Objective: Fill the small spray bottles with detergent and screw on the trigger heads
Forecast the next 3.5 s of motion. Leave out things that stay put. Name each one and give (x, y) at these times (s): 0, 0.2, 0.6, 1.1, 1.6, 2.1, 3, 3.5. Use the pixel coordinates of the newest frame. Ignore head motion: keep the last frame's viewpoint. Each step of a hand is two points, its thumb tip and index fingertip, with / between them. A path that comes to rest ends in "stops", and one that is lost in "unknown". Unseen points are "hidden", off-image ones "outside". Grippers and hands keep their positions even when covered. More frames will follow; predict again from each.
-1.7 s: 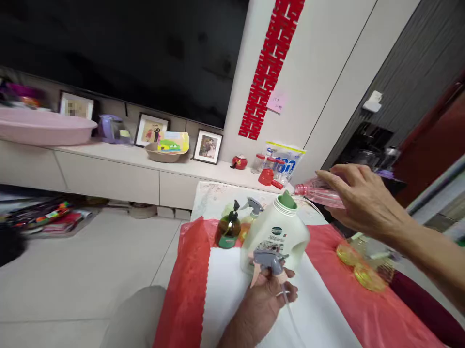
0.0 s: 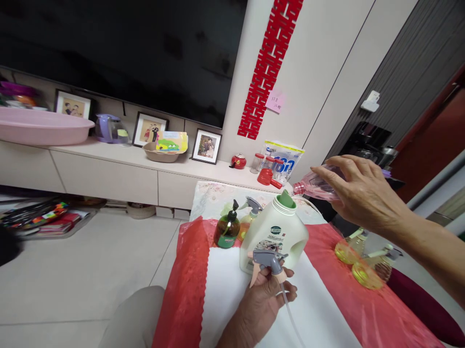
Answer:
clear pink spray bottle: (320, 187) (319, 185) (315, 184) (312, 182) (311, 182) (332, 230) outside outside
grey and peach trigger head: (269, 261) (268, 261) (268, 261) (268, 261) (267, 261) (267, 260) (263, 258) (284, 272)
left hand: (278, 277)/(280, 265) (278, 276)/(280, 264) (278, 276)/(281, 265) (278, 277)/(281, 265) (278, 278)/(280, 265) (279, 276)/(280, 261) (278, 271)/(274, 253) (298, 293)/(300, 277)
right hand: (332, 190)/(314, 170) (332, 189)/(313, 170) (328, 187)/(308, 172) (328, 183)/(302, 171) (325, 187)/(303, 173) (322, 237)/(328, 205) outside/(345, 343) outside/(327, 316)

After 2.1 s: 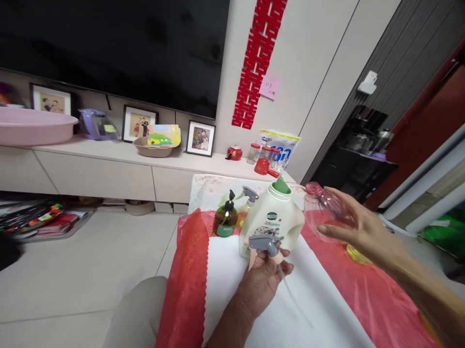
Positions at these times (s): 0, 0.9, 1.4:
clear pink spray bottle: (327, 213) outside (318, 329)
grey and peach trigger head: (264, 246) (260, 244) (280, 255)
left hand: (276, 259)/(277, 246) (274, 255)/(271, 239) (295, 274)/(296, 259)
right hand: (317, 220)/(323, 189) outside/(339, 314) (311, 339)/(322, 292)

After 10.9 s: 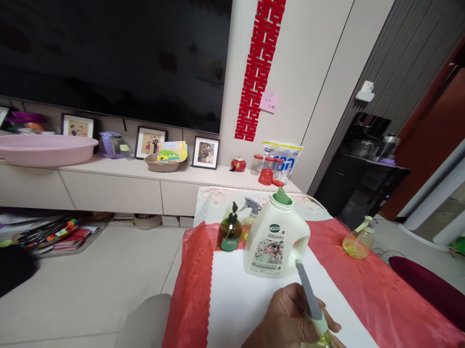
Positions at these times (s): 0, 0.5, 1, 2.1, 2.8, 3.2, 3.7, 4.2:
clear yellow spray bottle: hidden hidden (390, 264) (318, 198) (316, 196) (317, 194) (320, 191) (320, 187)
grey and pale green trigger head: (310, 298) (268, 269) (317, 307) (308, 297) stops
left hand: (321, 337)/(316, 307) (276, 289)/(278, 267) outside/(326, 314) (321, 326)/(319, 301) stops

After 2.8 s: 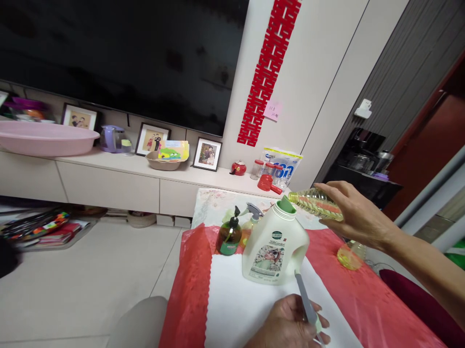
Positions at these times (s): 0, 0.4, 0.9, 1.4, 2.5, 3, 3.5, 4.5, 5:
clear yellow spray bottle: (319, 206) (320, 205) (323, 202) (323, 198) (321, 192) (314, 190) (311, 189) outside outside
grey and pale green trigger head: (307, 304) (307, 304) (307, 304) (307, 304) (307, 303) (304, 301) (304, 300) (287, 278) (307, 296)
left hand: (321, 335)/(317, 310) (321, 335)/(316, 310) (321, 335)/(317, 311) (322, 337)/(317, 311) (321, 335)/(317, 309) (317, 329)/(316, 306) (317, 328)/(315, 304) (304, 296)/(298, 279) (325, 316)/(318, 299)
right hand: (322, 213)/(314, 186) (324, 211)/(316, 184) (329, 209)/(320, 182) (331, 206)/(320, 180) (331, 195)/(315, 176) (331, 189)/(309, 177) (328, 190)/(308, 177) outside outside

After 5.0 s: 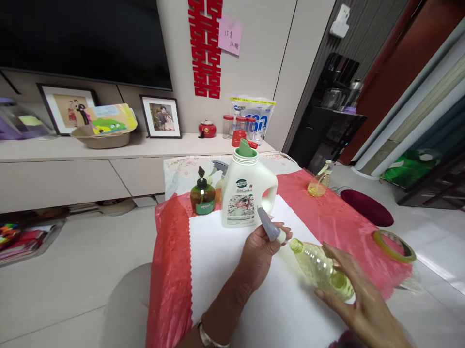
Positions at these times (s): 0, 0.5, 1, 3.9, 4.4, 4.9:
clear yellow spray bottle: (323, 269) (312, 267) (308, 267) (301, 264) (296, 280) (321, 222)
grey and pale green trigger head: (270, 227) (270, 227) (271, 229) (267, 226) (279, 233) (337, 187)
left hand: (283, 238)/(281, 226) (283, 240)/(283, 227) (284, 241)/(284, 229) (275, 241)/(279, 230) (287, 251)/(290, 239) (293, 250)/(288, 235)
right hand: (320, 283)/(327, 248) (308, 280)/(315, 244) (303, 280)/(310, 244) unknown

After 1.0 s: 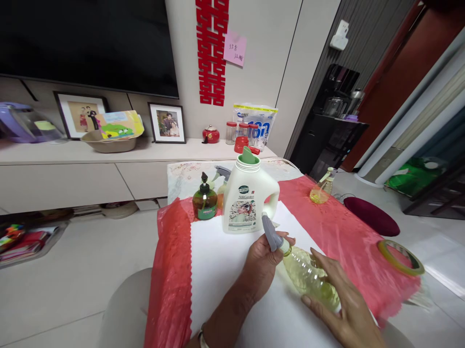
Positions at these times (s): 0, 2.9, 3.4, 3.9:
clear yellow spray bottle: (311, 277) (303, 273) (298, 290) (324, 231)
grey and pale green trigger head: (272, 236) (269, 234) (281, 240) (339, 195)
left hand: (286, 249)/(286, 237) (277, 249)/(280, 237) (288, 260)/(292, 247) (295, 258)/(290, 243)

